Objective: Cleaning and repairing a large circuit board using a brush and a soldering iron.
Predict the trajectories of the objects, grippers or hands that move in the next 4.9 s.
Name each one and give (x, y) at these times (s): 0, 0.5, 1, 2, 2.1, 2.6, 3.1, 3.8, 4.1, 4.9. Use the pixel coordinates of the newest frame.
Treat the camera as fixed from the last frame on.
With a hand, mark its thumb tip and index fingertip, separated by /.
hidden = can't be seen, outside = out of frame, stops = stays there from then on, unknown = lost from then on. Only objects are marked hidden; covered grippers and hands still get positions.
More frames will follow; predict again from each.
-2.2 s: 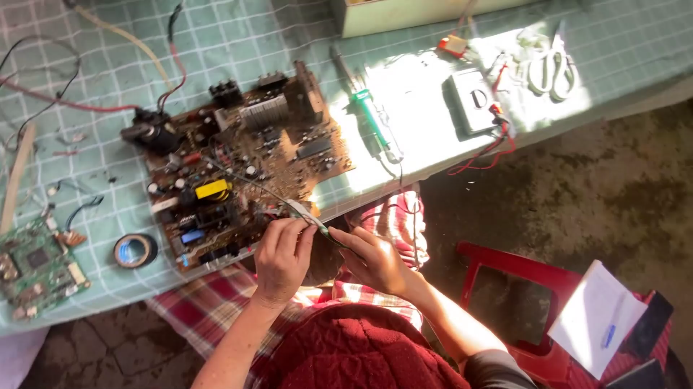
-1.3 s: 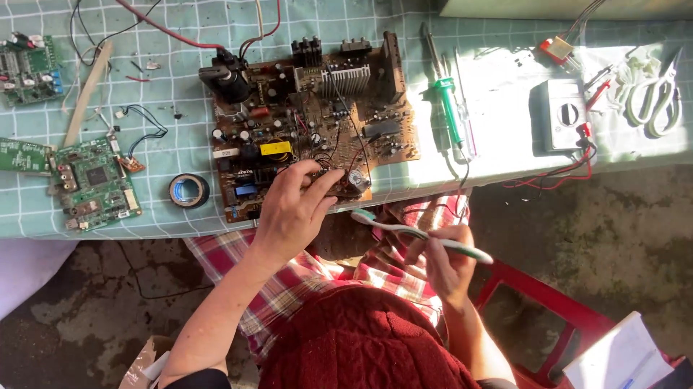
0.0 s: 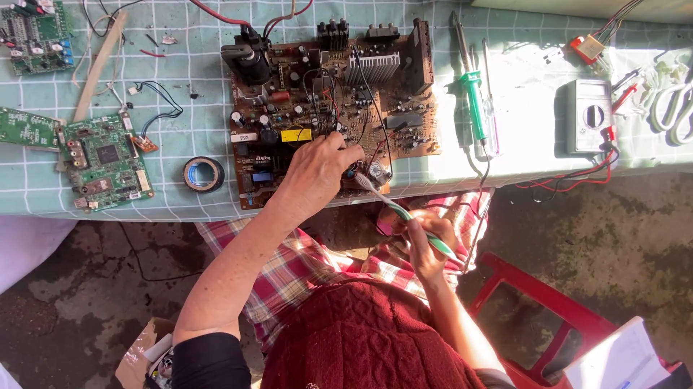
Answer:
green and white toothbrush: (405, 215) (422, 228) (435, 218) (435, 221) (422, 212) (413, 211) (422, 227) (452, 211) (423, 198) (433, 204)
small brown circuit board with socket and wires: (370, 173) (370, 174) (372, 173) (372, 175) (373, 174) (375, 174) (374, 174) (375, 184) (376, 193) (378, 196)
left hand: (332, 160)/(354, 164) (332, 162)/(352, 165) (333, 167)/(354, 174) (338, 173)/(354, 175) (338, 174)/(354, 174) (345, 181)/(353, 175) (342, 178)/(356, 175) (340, 180)/(354, 180) (348, 184)/(357, 187) (348, 187)/(359, 186)
right hand: (410, 222)/(418, 226) (432, 233)/(435, 240) (457, 221)/(440, 226) (455, 221)/(443, 223) (439, 216)/(436, 217) (424, 220)/(421, 214) (433, 231)/(432, 228) (466, 211)/(465, 213) (436, 196)/(437, 194) (445, 206)/(444, 205)

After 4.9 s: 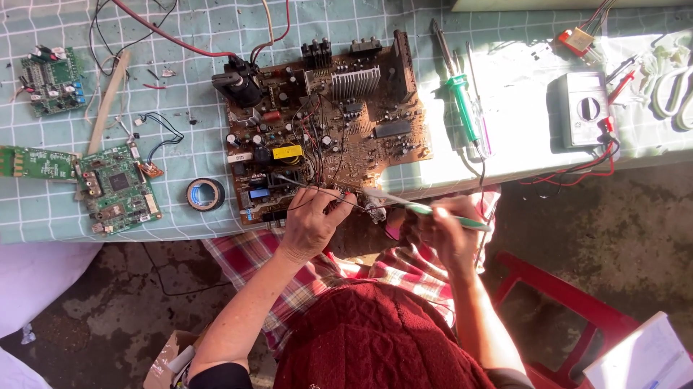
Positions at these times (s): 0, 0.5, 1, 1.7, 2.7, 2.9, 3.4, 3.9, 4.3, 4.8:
green and white toothbrush: (424, 210) (427, 212) (418, 220) (416, 225) (446, 213) (407, 217) (404, 212) (389, 212) (397, 223) (398, 228)
small brown circuit board with socket and wires: (369, 205) (368, 198) (365, 188) (366, 186) (367, 184) (368, 185) (367, 168) (372, 170) stops
left hand: (340, 198)/(350, 197) (342, 190)/(348, 190) (347, 187)/(346, 184) (334, 186)/(350, 180) (347, 183)/(349, 178) (348, 185)/(348, 177) (346, 174)/(350, 172) (352, 180)/(353, 174) (356, 183)/(357, 178) (359, 181)/(357, 180)
right hand: (436, 212)/(436, 210) (438, 212)/(433, 209) (431, 224)/(427, 217) (423, 230)/(420, 223) (454, 218)/(450, 212) (418, 224)/(413, 216) (410, 226)/(407, 219) (388, 224)/(392, 219) (396, 237)/(397, 235) (396, 242)/(396, 240)

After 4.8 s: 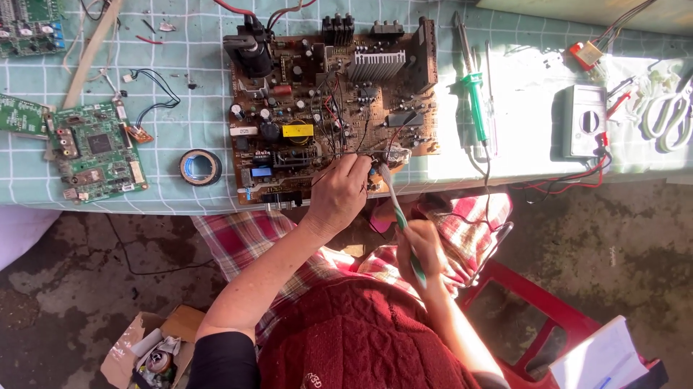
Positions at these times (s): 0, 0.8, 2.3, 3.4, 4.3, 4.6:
green and white toothbrush: (402, 221) (409, 228) (402, 205) (394, 210) (398, 242) (495, 225)
small brown circuit board with socket and wires: (388, 163) (387, 162) (390, 139) (394, 139) (393, 142) (390, 183)
left hand: (368, 170)/(367, 169) (368, 169)/(367, 165) (372, 164)/(376, 147) (370, 160)/(384, 144) (381, 164)/(378, 146) (365, 178)/(373, 180)
right hand: (399, 235)/(399, 234) (409, 238)/(406, 238) (402, 217)/(402, 208) (387, 222)/(388, 217) (396, 261)/(394, 255) (504, 240)/(499, 229)

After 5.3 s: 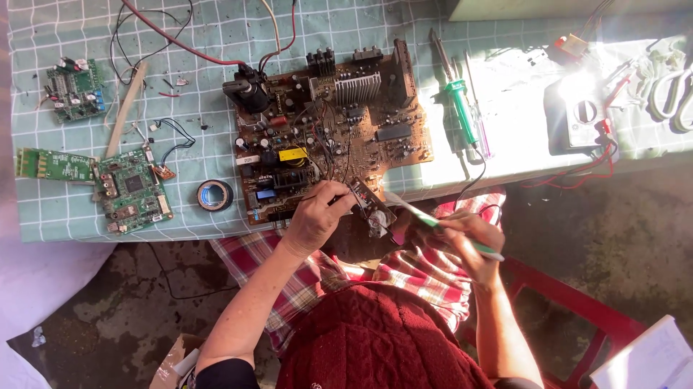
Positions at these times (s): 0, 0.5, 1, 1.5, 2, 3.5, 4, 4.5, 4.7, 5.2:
green and white toothbrush: (439, 225) (454, 229) (451, 221) (445, 207) (432, 231) (420, 212) (506, 172) (504, 113) (494, 115) (494, 115)
small brown circuit board with socket and wires: (370, 207) (373, 204) (370, 204) (362, 190) (362, 189) (362, 193) (358, 191) (339, 187) (335, 178) (351, 179)
left hand: (343, 195)/(354, 202) (343, 192)/(354, 199) (336, 192)/(348, 198) (342, 181)/(341, 182) (353, 185)/(345, 182) (346, 190)/(353, 179) (344, 193)/(349, 178) (333, 166)/(342, 159) (327, 152)/(335, 145) (321, 140)/(327, 132)
right hand: (444, 230)/(441, 225) (468, 237)/(463, 232) (464, 229)/(464, 224) (457, 218)/(454, 211) (450, 242)/(446, 235) (445, 206)/(442, 198) (512, 174)/(508, 167) (519, 145)/(506, 122) (516, 166)/(511, 147) (366, 194)/(362, 159)

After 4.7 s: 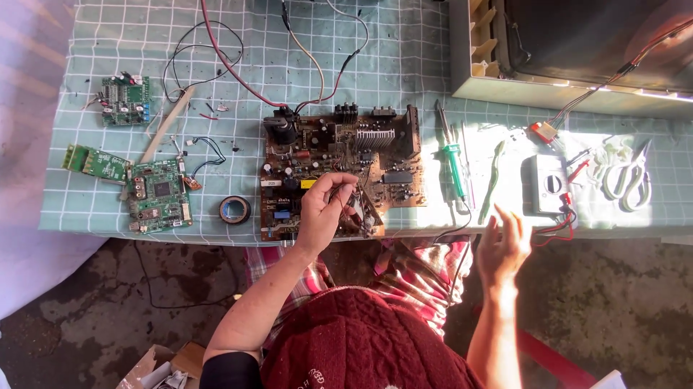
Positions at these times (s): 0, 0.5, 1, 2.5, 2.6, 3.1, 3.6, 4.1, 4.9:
small brown circuit board with socket and wires: (361, 209) (371, 210) (473, 216) (404, 17) (395, 16) (368, 38) (365, 47) stops
left hand: (351, 186)/(358, 181) (347, 176)/(352, 170) (362, 204)/(370, 186) (393, 35)/(402, 13) (398, 42)/(402, 13) (404, 63)/(385, 36) (421, 89)/(394, 52) (313, 157)/(313, 137) (281, 206)/(284, 203)
right hand: (498, 219)/(496, 204) (376, 225)/(375, 196) (466, 220)/(494, 192) (427, 102)/(423, 84) (429, 112)/(423, 96) (437, 161)/(434, 147) (469, 208)/(467, 203) (440, 216)/(439, 210) (475, 189)/(478, 184)

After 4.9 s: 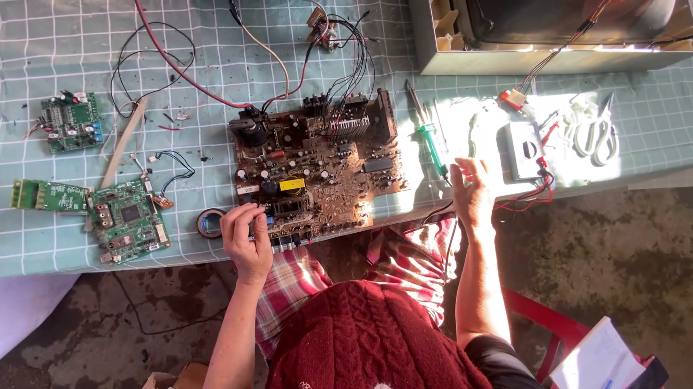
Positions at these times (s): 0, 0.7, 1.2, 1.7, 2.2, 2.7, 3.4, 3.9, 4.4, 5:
green-handled soldering iron: (428, 137) (417, 145) (437, 153) (379, 162) (350, 121) (335, 115) (280, 80) (283, 131) (296, 154) (301, 155)
left hand: (260, 213)/(262, 210) (262, 214)/(265, 210) (260, 222)/(263, 212) (245, 217)/(253, 204) (246, 216)/(249, 207) (245, 215)/(247, 207) (245, 211)/(250, 205) (244, 211)/(250, 204) (244, 203)/(251, 204) (243, 204)/(250, 204)
right hand: (454, 167)/(456, 161) (437, 156)/(417, 146) (451, 153)/(456, 143) (427, 188)/(414, 185) (428, 184)/(420, 179) (411, 184)/(412, 179) (376, 165)/(380, 162) (354, 202)/(359, 194) (364, 201)/(370, 195) (364, 193)/(368, 188)

